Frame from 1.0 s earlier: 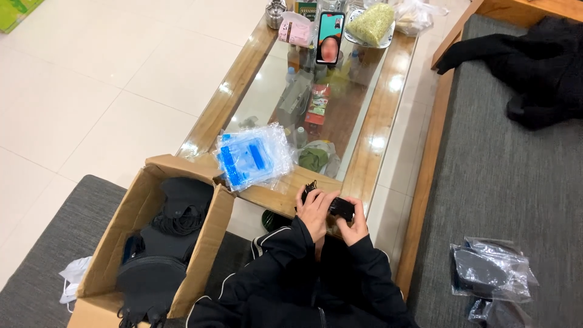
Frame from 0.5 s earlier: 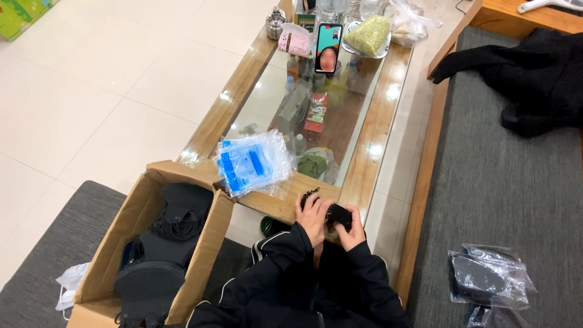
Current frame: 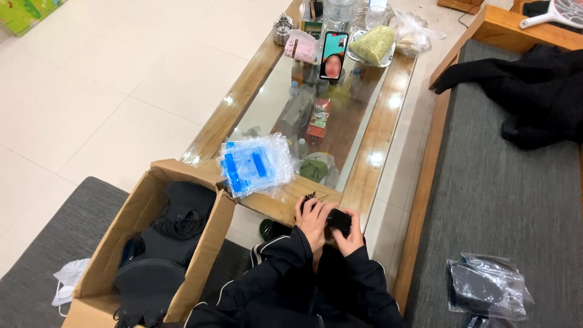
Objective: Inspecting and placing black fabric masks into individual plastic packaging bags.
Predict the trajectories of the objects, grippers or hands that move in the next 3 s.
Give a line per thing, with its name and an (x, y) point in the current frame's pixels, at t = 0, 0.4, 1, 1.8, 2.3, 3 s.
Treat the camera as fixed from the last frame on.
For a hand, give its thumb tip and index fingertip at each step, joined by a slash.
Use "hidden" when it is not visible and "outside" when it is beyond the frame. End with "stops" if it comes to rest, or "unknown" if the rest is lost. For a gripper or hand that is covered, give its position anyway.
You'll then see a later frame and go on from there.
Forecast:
stack of black fabric masks: (333, 218) (333, 217) (333, 216) (326, 223) (320, 217) (334, 216)
left hand: (321, 223)/(337, 204) (321, 222)/(337, 204) (320, 223)/(335, 200) (325, 213)/(321, 202) (316, 210)/(315, 204) (272, 191)/(266, 168)
right hand: (334, 228)/(342, 212) (334, 228)/(340, 209) (335, 226)/(340, 208) (331, 225)/(336, 212) (322, 221)/(329, 213) (338, 218)/(344, 214)

